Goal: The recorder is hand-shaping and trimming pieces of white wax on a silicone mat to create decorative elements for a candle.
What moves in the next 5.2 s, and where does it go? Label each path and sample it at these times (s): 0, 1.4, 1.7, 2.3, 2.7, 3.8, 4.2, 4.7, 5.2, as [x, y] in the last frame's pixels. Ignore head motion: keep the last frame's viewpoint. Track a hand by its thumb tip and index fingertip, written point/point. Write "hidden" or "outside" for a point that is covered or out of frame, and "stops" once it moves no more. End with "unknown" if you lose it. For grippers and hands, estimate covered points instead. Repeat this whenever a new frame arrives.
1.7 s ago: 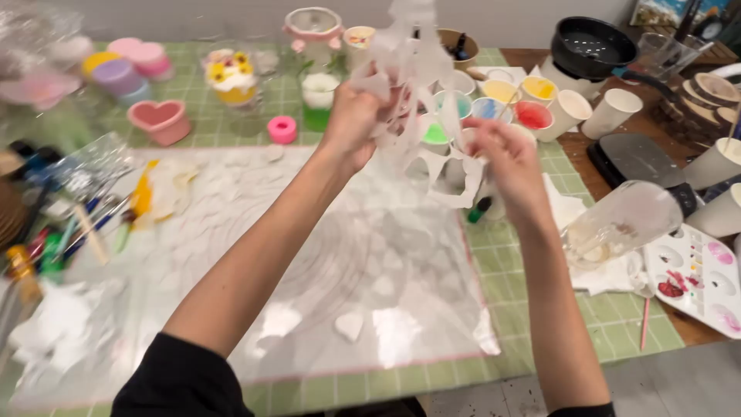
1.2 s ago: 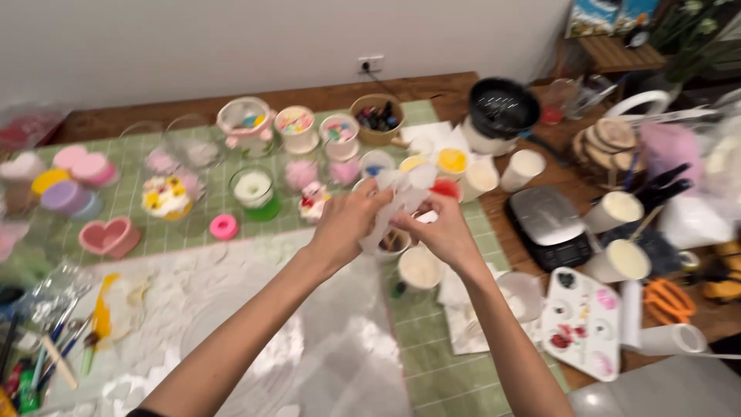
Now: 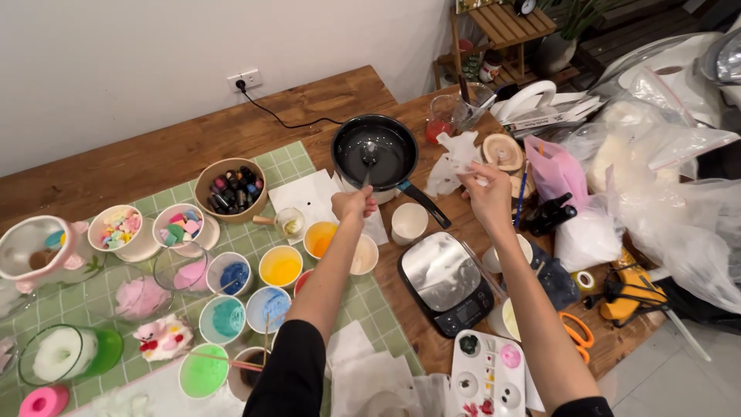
white wax sheet with cut-out holes: [453, 162] [446, 154] [440, 150] stops
metal spoon: [368, 166] [422, 136] [433, 164] [444, 138] [432, 141] [326, 310] [334, 308] [342, 302] [338, 304]
left hand: [371, 185]/[370, 195] [399, 141]/[394, 147] [420, 163]/[418, 165] [425, 142]/[421, 149] [413, 144]/[410, 152] [279, 308]/[279, 315] [309, 303]/[308, 307] [324, 298]/[314, 306] [313, 315]/[309, 315]
right hand: [460, 173]/[462, 165] [475, 157]/[476, 157] [502, 162]/[503, 159] [500, 162]/[501, 160] [497, 163]/[496, 161] [476, 252]/[465, 247] [370, 287]/[374, 287] [367, 281]/[375, 283] [365, 289]/[370, 283]

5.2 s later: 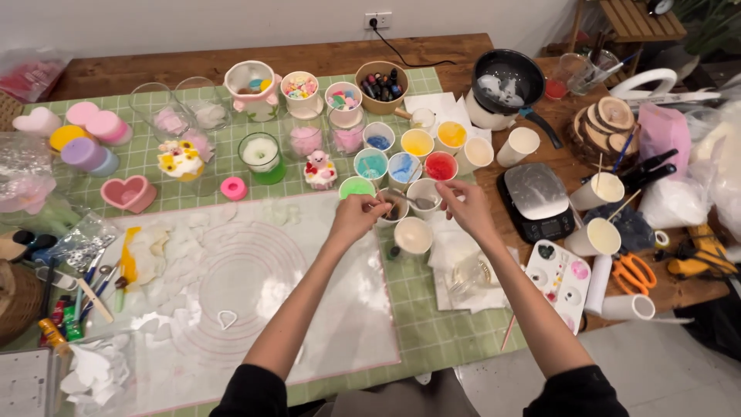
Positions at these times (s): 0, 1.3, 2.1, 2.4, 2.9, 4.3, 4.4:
metal spoon: [409, 202] [422, 171] stops
white petal-shaped mold half: hidden [293, 261] [300, 255] [295, 256] [296, 262] [325, 257] [320, 259]
thin translucent wax petal: hidden hidden [289, 262] [288, 261] [291, 264] [325, 255] [320, 257]
left hand: [389, 206]/[382, 210] [226, 307]/[226, 303] [284, 264]/[287, 261] [282, 259]/[282, 258] [282, 269]/[281, 269] [322, 346]/[321, 329] [321, 361]/[323, 335]
right hand: [439, 186]/[438, 188] [301, 259]/[289, 247] [307, 252]/[296, 246] [309, 260]/[303, 251] [304, 269]/[295, 250] [326, 260]/[325, 245] [326, 260]/[323, 246]

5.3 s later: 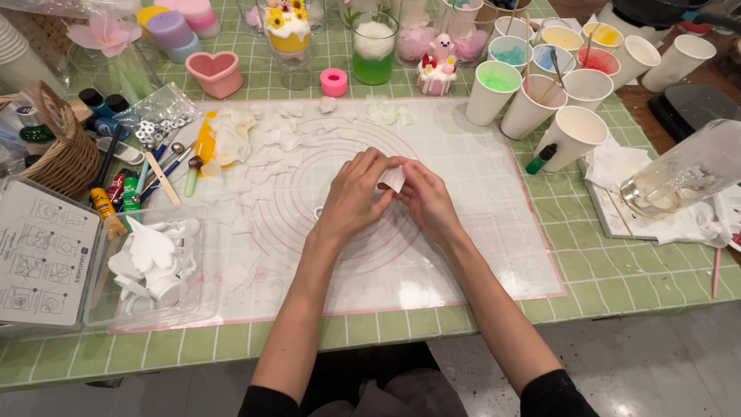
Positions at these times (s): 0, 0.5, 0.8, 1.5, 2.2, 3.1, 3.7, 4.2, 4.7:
white petal-shaped mold half: [395, 184] [397, 172] [396, 173] [391, 169] [386, 175] [385, 178] [393, 172] stops
white petal-shaped mold half: [390, 177] [397, 163] [396, 166] [391, 160] [386, 167] [384, 173] [389, 163] [364, 154] [363, 179]
left hand: [389, 194]/[399, 163] [406, 182]/[402, 159] [399, 174]/[392, 170] [398, 175]/[396, 155] [392, 183]/[388, 165] [391, 182]/[380, 183] [394, 173]/[390, 157] [366, 152]/[365, 143] [387, 169]/[387, 159]
right hand: [415, 163]/[392, 162] [400, 176]/[395, 157] [399, 172]/[395, 162] [398, 175]/[402, 155] [393, 181]/[395, 165] [392, 183]/[395, 179] [412, 166]/[394, 155] [410, 169]/[389, 153] [406, 171]/[389, 165]

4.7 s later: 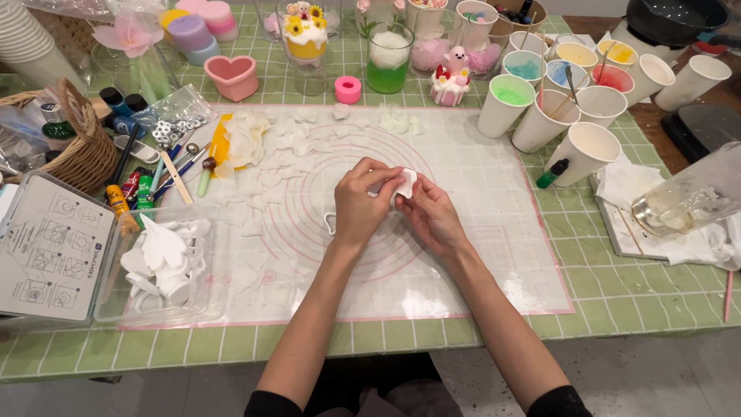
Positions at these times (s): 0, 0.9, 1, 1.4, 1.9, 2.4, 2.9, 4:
white petal-shaped mold half: [406, 183] [423, 208] [424, 208] [423, 207] hidden hidden hidden [426, 174]
white petal-shaped mold half: [375, 188] [359, 181] [358, 180] [362, 182] [364, 182] [367, 183] hidden [382, 239]
thin translucent wax petal: [404, 181] [389, 186] [389, 185] [393, 183] [394, 183] [394, 179] hidden hidden
left hand: [400, 179]/[400, 169] [383, 181]/[380, 159] [383, 180]/[381, 160] [385, 180]/[381, 156] [386, 181]/[385, 159] [389, 180]/[386, 158] [329, 158]/[324, 144] [363, 251]/[369, 241]
right hand: [417, 182]/[401, 175] [399, 194]/[397, 184] [398, 192]/[397, 184] [399, 192]/[402, 181] [398, 193]/[398, 181] [402, 192]/[403, 181] [414, 170]/[403, 185] [441, 167]/[426, 159]

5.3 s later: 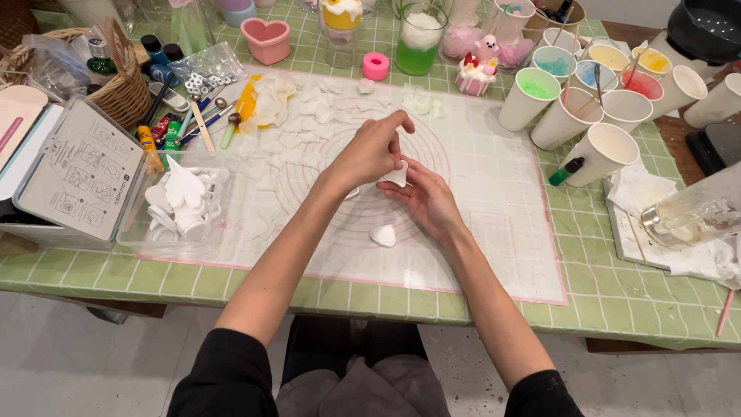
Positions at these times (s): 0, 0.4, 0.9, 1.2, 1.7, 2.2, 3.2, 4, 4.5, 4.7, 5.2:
white petal-shaped mold half: [397, 175] [401, 171] [410, 166] [412, 169] [423, 162] [427, 162] [428, 161] [428, 164] [433, 160] [444, 161] [440, 160]
white petal-shaped mold half: [383, 235] [383, 235] [383, 235] [383, 235] [390, 238] [396, 155] hidden hidden hidden [445, 148] [440, 151]
thin translucent wax petal: [396, 173] [400, 169] [409, 164] [410, 167] [424, 160] [427, 160] [428, 159] [426, 162] hidden hidden hidden
left hand: [397, 161]/[408, 132] [394, 162]/[413, 126] [405, 157]/[404, 137] [405, 163]/[409, 150] [389, 257]/[395, 230] [390, 158]/[398, 137] [403, 152]/[414, 131] [425, 159]/[430, 148] [427, 160]/[435, 150] [437, 151]/[443, 133] [430, 161]/[441, 144]
right hand: [413, 168]/[393, 156] [415, 168]/[397, 154] [415, 168]/[406, 148] [417, 169]/[405, 154] [439, 160]/[424, 148] [447, 158]/[428, 147] [446, 157]/[431, 145] [448, 158]/[426, 152] [450, 155]/[427, 152] [456, 157]/[445, 140] [444, 163]/[449, 139]

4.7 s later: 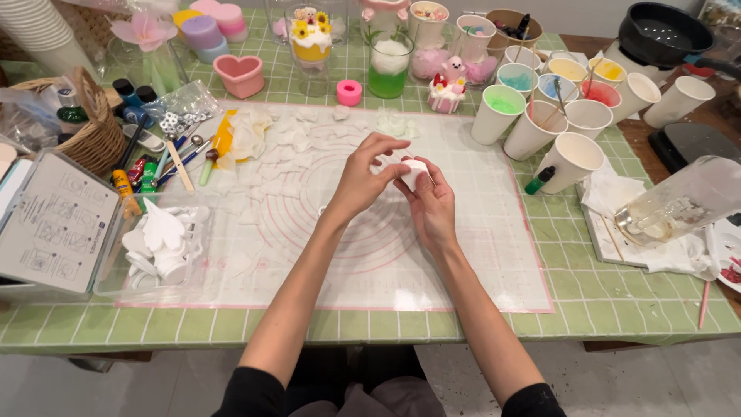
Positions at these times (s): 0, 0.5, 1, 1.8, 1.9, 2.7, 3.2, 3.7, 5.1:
white petal-shaped mold half: [413, 177] [408, 177] [407, 183] [404, 179] [406, 181] [393, 195] [388, 194] [391, 182] [415, 207]
white petal-shaped mold half: [412, 166] [407, 168] [407, 176] [404, 170] [407, 173] [391, 187] [386, 189] [388, 172] [349, 177]
left hand: [405, 169]/[409, 152] [399, 179]/[408, 162] [405, 185]/[406, 176] [407, 186]/[404, 173] [407, 188]/[404, 171] [403, 202]/[403, 180] [400, 195]/[395, 186] [392, 188]/[393, 162] [370, 171]/[370, 170]
right hand: [423, 173]/[412, 158] [413, 180]/[416, 156] [414, 184]/[408, 167] [413, 187]/[416, 156] [408, 188]/[414, 159] [400, 197]/[402, 178] [393, 200]/[394, 184] [424, 178]/[390, 173] [393, 189]/[400, 190]

